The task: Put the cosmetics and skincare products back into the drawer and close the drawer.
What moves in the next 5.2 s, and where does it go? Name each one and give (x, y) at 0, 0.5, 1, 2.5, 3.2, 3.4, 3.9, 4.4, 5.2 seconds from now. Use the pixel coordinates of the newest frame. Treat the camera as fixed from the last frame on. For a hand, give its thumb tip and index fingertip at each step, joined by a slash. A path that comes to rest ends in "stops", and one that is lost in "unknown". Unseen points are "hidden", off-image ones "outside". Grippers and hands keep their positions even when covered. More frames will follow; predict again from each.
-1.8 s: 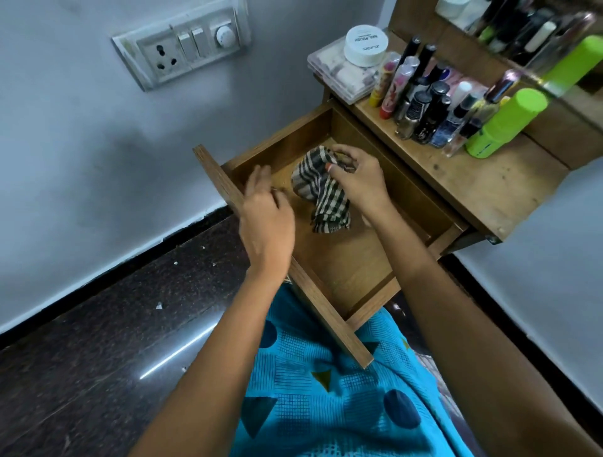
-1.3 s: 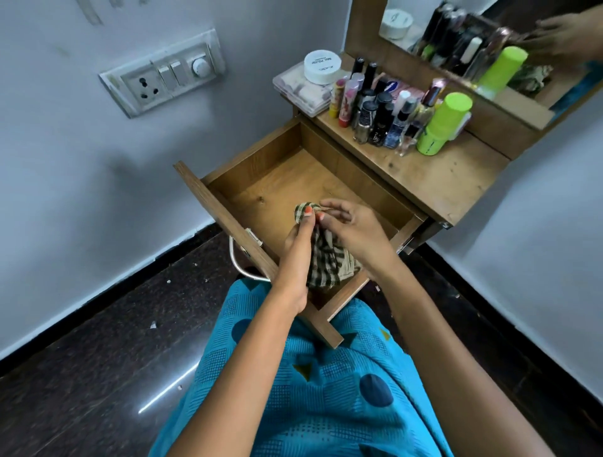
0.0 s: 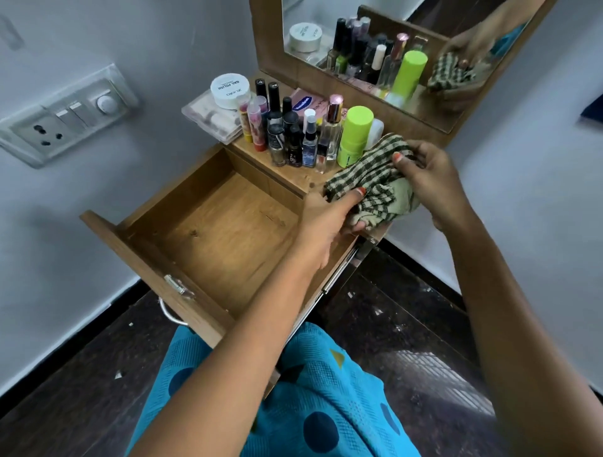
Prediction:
lime green bottle: (354, 137) (354, 137) (354, 137) (374, 120) (309, 225) (304, 237) (325, 243) (329, 235) (327, 234)
clear perfume bottle with pink cap: (331, 126) (331, 126) (331, 126) (349, 97) (282, 216) (282, 231) (305, 234) (314, 226) (314, 225)
left hand: (363, 193)/(352, 193) (362, 183)/(342, 175) (337, 177)/(334, 162) (350, 107)/(351, 86) (288, 221)/(292, 202) (284, 234)/(287, 218) (303, 237)/(311, 223) (307, 230)/(313, 212) (294, 225)/(299, 215)
right hand: (395, 152)/(394, 142) (395, 155)/(406, 144) (381, 153)/(390, 129) (360, 130)/(391, 85) (298, 236)/(319, 192) (295, 249)/(308, 214) (315, 251)/(337, 233) (324, 249)/(340, 228) (330, 240)/(344, 223)

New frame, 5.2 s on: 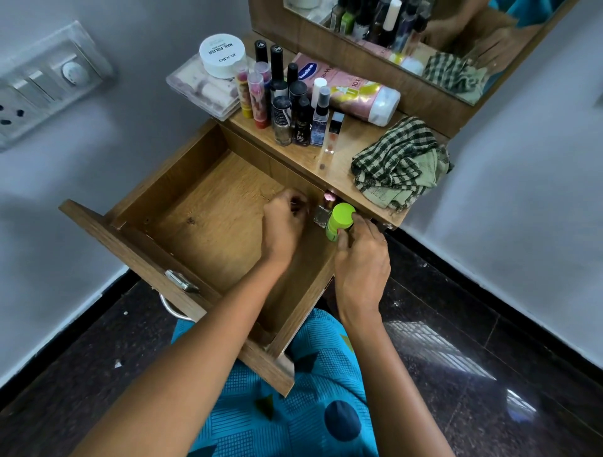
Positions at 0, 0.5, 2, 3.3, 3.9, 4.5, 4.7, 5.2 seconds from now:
slim clear vial with black cap: (333, 133) (333, 133) (303, 215) (325, 236) stops
small blue spray bottle: (319, 121) (319, 121) (330, 209) (335, 239) stops
black nail polish bottle: (302, 123) (302, 123) (302, 123) (302, 123) (302, 123) (299, 127) (300, 127) (302, 159)
glitter nail polish with black cap: (282, 121) (282, 121) (282, 121) (282, 121) (282, 121) (282, 111) (284, 112) (283, 141)
left hand: (301, 210)/(306, 199) (319, 116)/(317, 92) (306, 218)/(299, 206) (319, 244)/(321, 235) (307, 238)/(312, 227) (283, 120)/(273, 81) (287, 122)/(277, 87) (286, 147)/(279, 118)
right hand: (344, 227)/(358, 208) (346, 121)/(350, 104) (338, 189)/(333, 172) (342, 239)/(341, 225) (345, 233)/(343, 219) (305, 115)/(305, 83) (306, 114)/(304, 88) (305, 145)/(301, 119)

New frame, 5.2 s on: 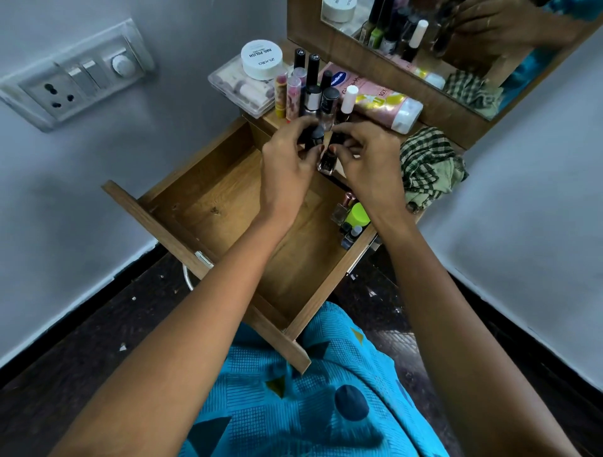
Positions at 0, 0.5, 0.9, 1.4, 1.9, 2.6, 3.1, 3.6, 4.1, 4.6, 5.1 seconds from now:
black nail polish bottle: (330, 157) (332, 212) (333, 222) (332, 220) (330, 221) (332, 226) stops
glitter nail polish with black cap: (315, 139) (311, 189) (317, 196) (329, 200) (333, 200) hidden hidden hidden hidden hidden hidden
yellow lip balm tube: (281, 96) (281, 96) (281, 96) (281, 96) (281, 96) hidden hidden (276, 108) (296, 173) (308, 182) (313, 187)
pink lip balm tube: (293, 100) (293, 100) (293, 100) (293, 100) (293, 100) (293, 100) (292, 99) (291, 130) (320, 178) (320, 188) (322, 192)
left hand: (318, 145)/(315, 118) (315, 195)/(313, 171) (321, 203)/(321, 184) (328, 207)/(330, 189) (326, 208)/(327, 195) (276, 101)/(276, 81) (282, 82)/(280, 54) (277, 113)/(271, 85) (298, 173)/(297, 155) (309, 180)/(310, 167) (314, 185)/(317, 173)
right hand: (336, 145)/(334, 121) (335, 206)/(333, 190) (340, 223)/(337, 213) (345, 230)/(341, 218) (339, 235)/(340, 217) (317, 135)/(317, 123) (289, 95)/(300, 78) (286, 117)/(295, 96) (325, 168)/(322, 157) (321, 186)/(320, 183) (330, 210)/(326, 200)

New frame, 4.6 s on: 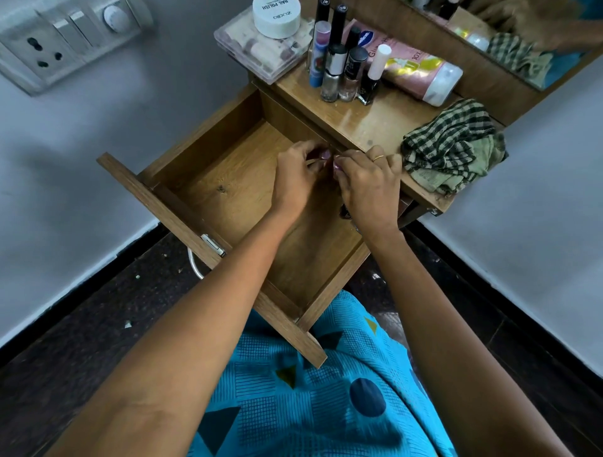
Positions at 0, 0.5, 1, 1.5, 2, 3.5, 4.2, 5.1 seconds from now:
blue lip balm tube with lilac cap: (318, 54) (318, 54) (318, 54) (318, 54) (321, 37) (314, 163) (322, 159) (322, 159)
silver nail polish bottle: (333, 73) (333, 73) (333, 73) (333, 73) (333, 77) (337, 190) (339, 197) hidden
left hand: (326, 158)/(327, 143) (331, 163)/(334, 150) (332, 165)/(332, 156) (315, 135)/(319, 120) (323, 38)/(315, 13) (314, 159)/(316, 142) (321, 157)/(322, 141) (312, 146)/(317, 130)
right hand: (339, 165)/(338, 162) (347, 191)/(343, 180) (346, 191)/(347, 168) (341, 129)/(342, 122) (334, 54)/(341, 26) (337, 195)/(338, 179) (352, 204)/(345, 195) (343, 165)/(345, 162)

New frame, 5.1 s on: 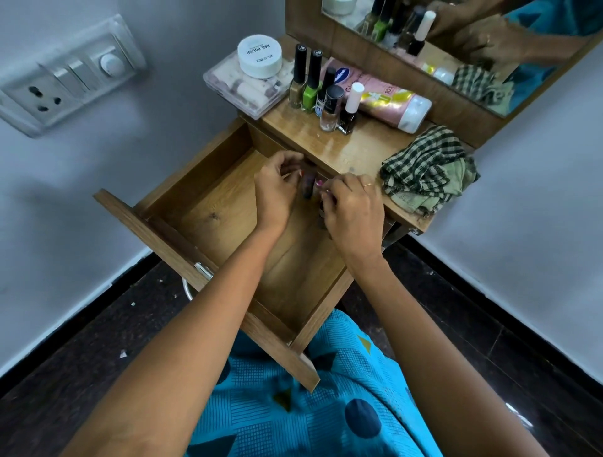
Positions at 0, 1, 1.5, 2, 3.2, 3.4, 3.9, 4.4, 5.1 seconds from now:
tan nail polish with tall black cap: (298, 79) (295, 69) (279, 117) (284, 169) (295, 176) stops
green nail polish with tall black cap: (311, 84) (307, 89) (297, 134) (299, 185) (298, 198) stops
nude nail polish with dark cap: (331, 108) (331, 108) (331, 108) (331, 108) (331, 108) (331, 108) (331, 108) (333, 102) (325, 134)
black nail polish with white cap: (351, 108) (351, 108) (351, 108) (351, 108) (351, 108) (351, 108) (351, 108) (350, 107) (343, 127)
left hand: (297, 174)/(301, 159) (294, 67)/(295, 46) (280, 115)/(278, 88) (284, 168)/(289, 151) (290, 179)/(295, 164) (286, 179)/(294, 164) (289, 147)/(293, 134) (335, 104)/(331, 77) (330, 130)/(323, 101)
right hand: (327, 191)/(328, 188) (308, 50)/(310, 35) (295, 96)/(292, 88) (297, 172)/(296, 159) (295, 188)/(298, 173) (295, 187)/(300, 173) (307, 163)/(311, 153) (352, 95)/(357, 71) (345, 110)/(350, 90)

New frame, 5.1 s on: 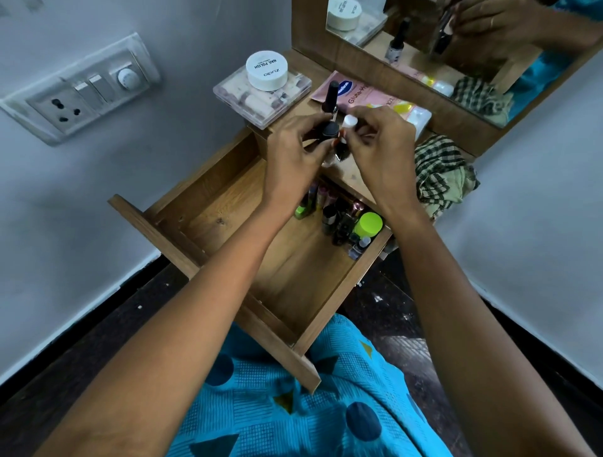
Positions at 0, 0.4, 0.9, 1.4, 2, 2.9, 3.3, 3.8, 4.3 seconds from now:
nude nail polish with dark cap: (328, 143) (310, 190) (307, 206) (307, 212) (307, 212) (306, 209) (306, 209) (306, 209) hidden
black nail polish with white cap: (346, 137) (327, 184) (323, 206) (319, 211) (320, 211) (319, 209) (319, 209) hidden hidden
clear plastic box: (262, 93) (262, 93) (262, 93) (262, 93) (262, 93) (262, 93) (244, 95) (243, 96) (222, 140)
round white jar: (267, 70) (267, 70) (267, 70) (267, 70) (267, 70) (267, 70) (264, 68) (262, 71) (240, 112)
left hand: (333, 139)/(327, 112) (313, 188)/(310, 166) (311, 209)/(307, 189) (308, 215)/(306, 196) (309, 215)/(302, 197) (254, 138)/(253, 137) (251, 100)/(250, 114) (249, 106)/(245, 112) (227, 151)/(222, 153)
right hand: (347, 120)/(352, 102) (328, 178)/(328, 163) (324, 200)/(322, 186) (327, 205)/(322, 197) (330, 209)/(326, 197) (291, 144)/(288, 131) (261, 88)/(280, 57) (249, 82)/(274, 54) (229, 128)/(251, 95)

